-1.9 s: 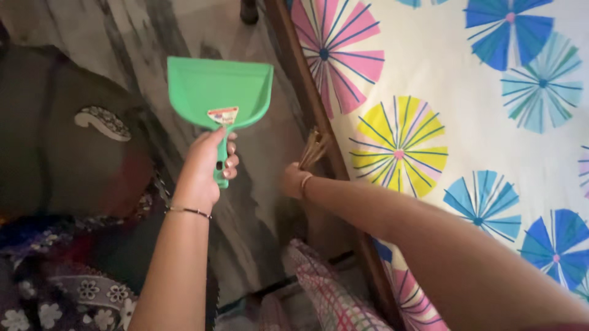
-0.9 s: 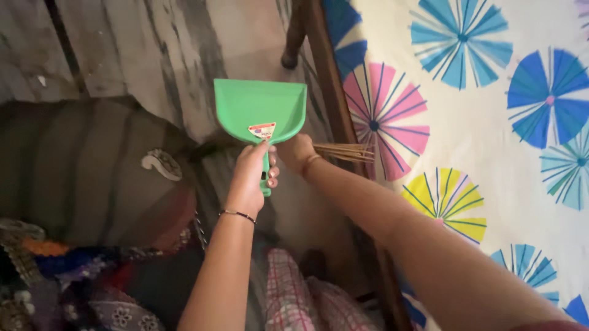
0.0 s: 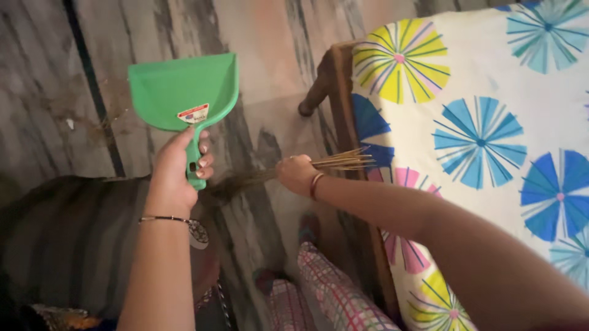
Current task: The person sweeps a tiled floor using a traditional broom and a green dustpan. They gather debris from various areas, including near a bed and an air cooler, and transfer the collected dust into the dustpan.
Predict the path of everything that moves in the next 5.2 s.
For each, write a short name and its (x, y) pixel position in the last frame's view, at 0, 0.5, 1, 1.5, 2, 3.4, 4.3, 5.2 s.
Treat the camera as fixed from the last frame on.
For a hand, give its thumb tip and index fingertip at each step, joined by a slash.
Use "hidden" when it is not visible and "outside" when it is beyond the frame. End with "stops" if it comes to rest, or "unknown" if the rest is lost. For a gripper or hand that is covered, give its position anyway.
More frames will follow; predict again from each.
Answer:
green plastic dustpan: (187, 98) (173, 92) (171, 84) (167, 88) (154, 88) (84, 88) (120, 15) outside
traditional grass broom: (271, 173) (268, 157) (307, 158) (286, 122) (282, 129) (257, 180) (267, 116) (234, 84)
left hand: (192, 128)/(203, 136) (176, 122)/(189, 130) (174, 116)/(187, 124) (170, 117)/(183, 125) (160, 115)/(174, 123) (95, 112)/(105, 122) (130, 43)/(137, 52) (130, 8)/(141, 21)
right hand: (287, 174)/(288, 171) (282, 158)/(282, 155) (325, 152)/(324, 152) (305, 121)/(304, 119) (298, 132)/(300, 129) (257, 190)/(262, 192) (278, 136)/(281, 130) (242, 94)/(239, 89)

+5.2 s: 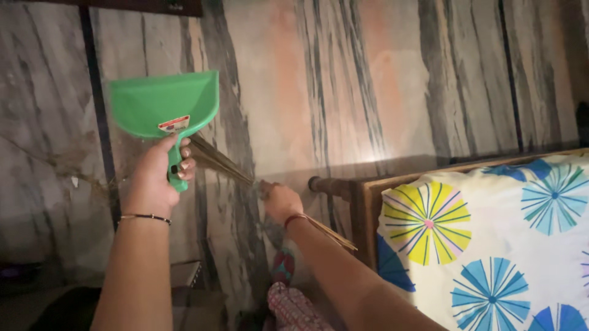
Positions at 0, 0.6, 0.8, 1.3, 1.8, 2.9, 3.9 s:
green plastic dustpan: (168, 110) (174, 81) (161, 74) (116, 75) (77, 64) (45, 60) outside
traditional grass broom: (258, 184) (321, 167) (296, 154) (216, 125) (164, 130) (209, 113) (87, 45)
left hand: (175, 135)/(184, 145) (180, 107)/(186, 116) (167, 99)/(173, 108) (128, 98)/(133, 105) (93, 89)/(102, 98) (62, 86)/(71, 93) outside
right hand: (265, 196)/(262, 188) (315, 179)/(317, 179) (295, 163)/(296, 171) (225, 133)/(224, 130) (178, 140)/(174, 133) (217, 124)/(218, 121) (97, 48)/(101, 48)

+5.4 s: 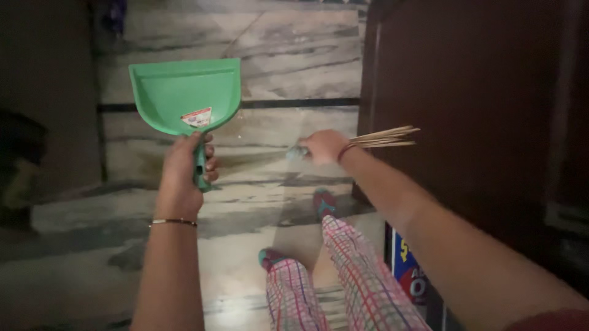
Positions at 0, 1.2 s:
green plastic dustpan: (189, 102) (270, 68)
traditional grass broom: (290, 154) (285, 121)
left hand: (197, 134)/(205, 140) (278, 91)/(281, 95)
right hand: (307, 158)/(301, 147) (291, 125)/(290, 127)

